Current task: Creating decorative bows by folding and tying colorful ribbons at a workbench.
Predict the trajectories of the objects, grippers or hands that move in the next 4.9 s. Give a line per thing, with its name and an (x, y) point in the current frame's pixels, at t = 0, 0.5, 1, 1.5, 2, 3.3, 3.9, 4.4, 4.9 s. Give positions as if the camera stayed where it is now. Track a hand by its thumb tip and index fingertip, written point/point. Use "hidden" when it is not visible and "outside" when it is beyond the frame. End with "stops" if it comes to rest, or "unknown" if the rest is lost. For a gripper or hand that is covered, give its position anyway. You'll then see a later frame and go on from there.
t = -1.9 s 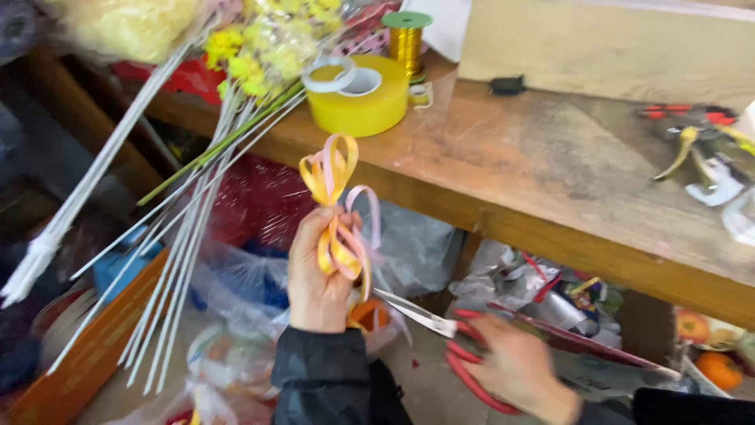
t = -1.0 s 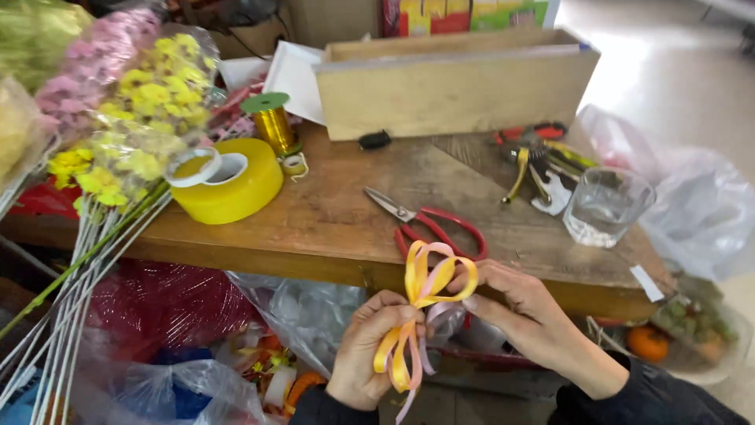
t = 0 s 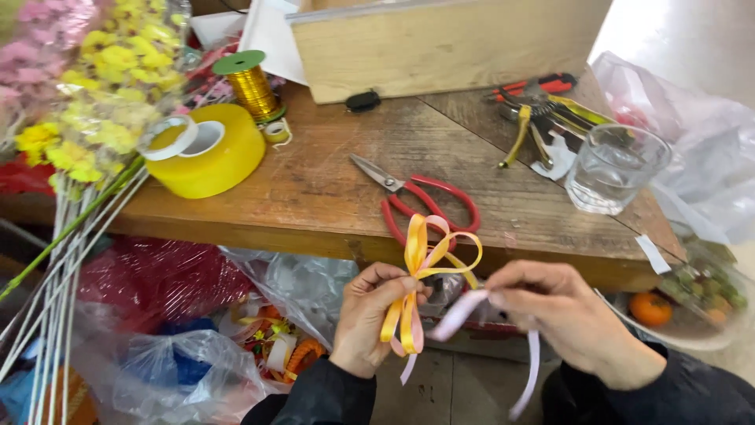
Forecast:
yellow and pink ribbon bow: (415, 281) (434, 285) (446, 292) (449, 286) (448, 299) (453, 303) (448, 288) (455, 296) (458, 297)
left hand: (412, 282)/(401, 280) (431, 285)/(425, 281) (446, 297)/(440, 290) (446, 293)/(448, 287) (441, 298)/(446, 299) (453, 308)/(461, 307) (442, 284)/(444, 283) (452, 296)/(454, 293) (456, 299)/(456, 300)
right hand: (493, 300)/(485, 295) (450, 292)/(442, 282) (450, 298)/(457, 296) (452, 289)/(458, 282) (455, 306)/(456, 300) (458, 308)/(450, 301) (458, 295)/(462, 309) (469, 282)/(467, 288) (467, 288)/(462, 283)

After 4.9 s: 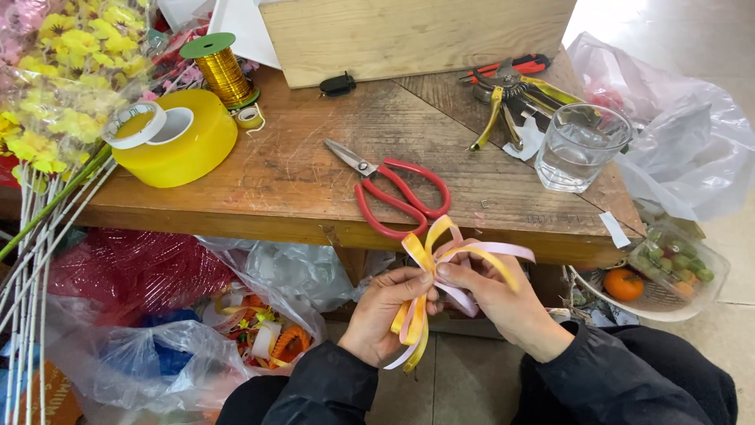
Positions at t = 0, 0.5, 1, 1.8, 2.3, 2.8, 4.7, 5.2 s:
yellow and pink ribbon bow: (431, 275) (431, 273) (383, 251) (385, 257) (400, 266) (409, 264) (371, 346) (447, 327)
left hand: (430, 277)/(430, 278) (431, 278)/(430, 277) (384, 248)/(380, 249) (392, 262)/(389, 265) (405, 268)/(407, 265) (409, 269)/(409, 269) (351, 331)/(344, 363) (399, 316)/(415, 333)
right hand: (439, 265)/(435, 261) (444, 261)/(435, 269) (471, 244)/(457, 237) (460, 268)/(444, 267) (413, 296)/(420, 296) (435, 271)/(423, 269) (598, 330)/(578, 344) (416, 289)/(405, 285)

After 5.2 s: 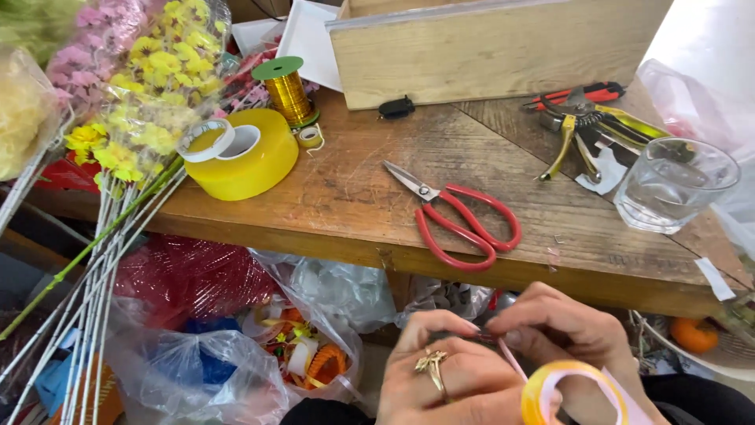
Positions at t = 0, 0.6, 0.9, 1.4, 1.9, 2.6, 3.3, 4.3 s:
yellow and pink ribbon bow: (566, 399) (523, 378) (558, 386) (538, 395) (538, 396) (466, 330) (481, 319) (498, 288)
left hand: (537, 393)/(543, 409) (538, 367)/(541, 383) (566, 390)/(562, 379) (562, 416)/(569, 395) (539, 391)/(548, 391) (489, 346)/(468, 337) (475, 320)/(484, 331) (419, 286)/(430, 264)
right hand: (506, 340)/(492, 333) (513, 315)/(501, 318) (506, 324)/(495, 330) (503, 328)/(494, 341) (498, 331)/(491, 339) (480, 328)/(472, 301) (520, 309)/(505, 276) (533, 285)/(540, 291)

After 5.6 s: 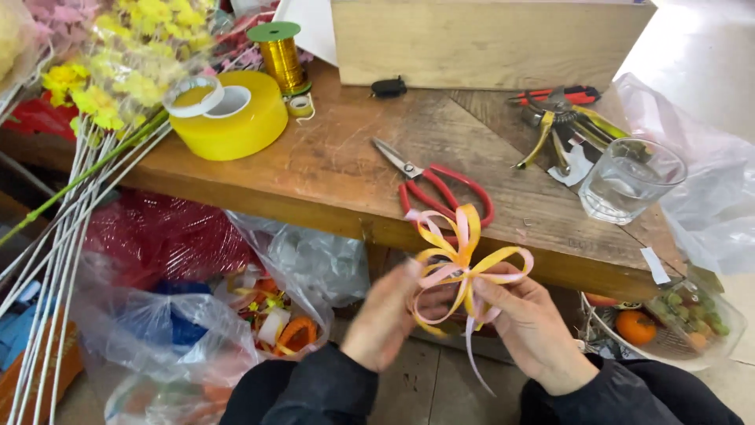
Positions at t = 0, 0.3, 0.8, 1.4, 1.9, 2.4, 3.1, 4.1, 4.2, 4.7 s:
yellow and pink ribbon bow: (465, 273) (456, 282) (440, 283) (468, 301) (460, 289) (451, 286) (448, 279) (445, 291) (444, 290) (442, 303)
left hand: (422, 265)/(450, 257) (464, 308)/(454, 277) (433, 282)/(432, 276) (462, 322)/(459, 285) (464, 290)/(455, 274) (456, 286)/(450, 283) (400, 253)/(395, 258) (436, 269)/(447, 256) (445, 278)/(450, 257) (432, 270)/(436, 251)
right hand: (475, 281)/(475, 286) (468, 290)/(466, 293) (497, 271)/(489, 252) (499, 265)/(488, 268) (481, 275)/(470, 279) (473, 278)/(464, 277) (520, 258)/(514, 253) (444, 291)/(451, 277) (444, 286)/(452, 280) (442, 292)/(446, 281)

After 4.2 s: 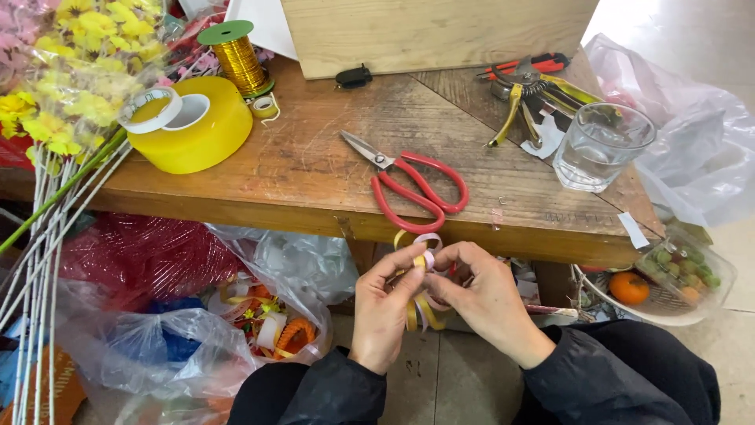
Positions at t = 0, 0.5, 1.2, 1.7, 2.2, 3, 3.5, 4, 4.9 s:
yellow and pink ribbon bow: (422, 281) (422, 294) (437, 282) (422, 274) (403, 263) (413, 264) (416, 273) (418, 277) (390, 279)
left hand: (422, 269)/(425, 247) (408, 262)/(412, 243) (381, 254)/(377, 250) (374, 248)/(383, 257) (336, 251)/(347, 256) (365, 254)/(374, 257) (421, 278)/(402, 257) (413, 273)/(405, 261) (334, 259)/(328, 249)
right hand: (423, 277)/(431, 270) (422, 283)/(424, 271) (453, 253)/(448, 253) (460, 246)/(449, 255) (461, 257)/(456, 240) (401, 296)/(407, 298) (419, 282)/(407, 288) (424, 293)/(414, 285) (457, 265)/(433, 268)

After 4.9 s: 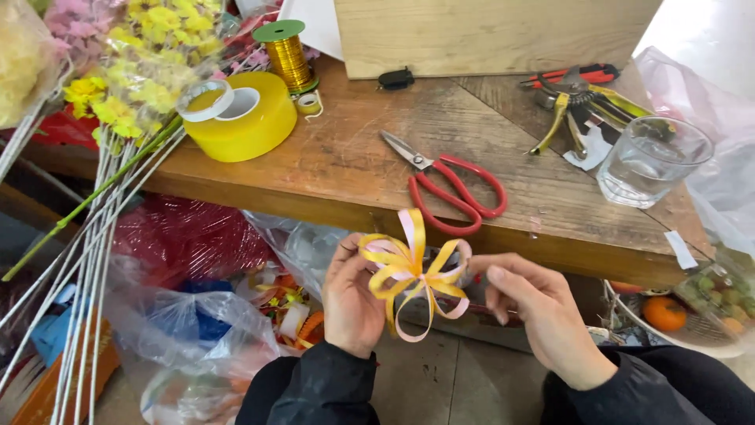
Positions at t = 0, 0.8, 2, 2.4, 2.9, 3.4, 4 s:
yellow and pink ribbon bow: (421, 279) (422, 272) (465, 275) (459, 273) (435, 264) (463, 281) (442, 261)
left hand: (368, 253)/(363, 244) (372, 253)/(367, 247) (441, 271)/(432, 265) (430, 263)/(434, 265) (392, 250)/(401, 259) (419, 256)/(412, 264) (389, 251)/(405, 269)
right hand: (492, 269)/(467, 271) (490, 262)/(471, 275) (490, 268)/(499, 276) (504, 249)/(494, 266) (497, 269)/(482, 265) (471, 287)/(474, 293) (508, 252)/(502, 266)

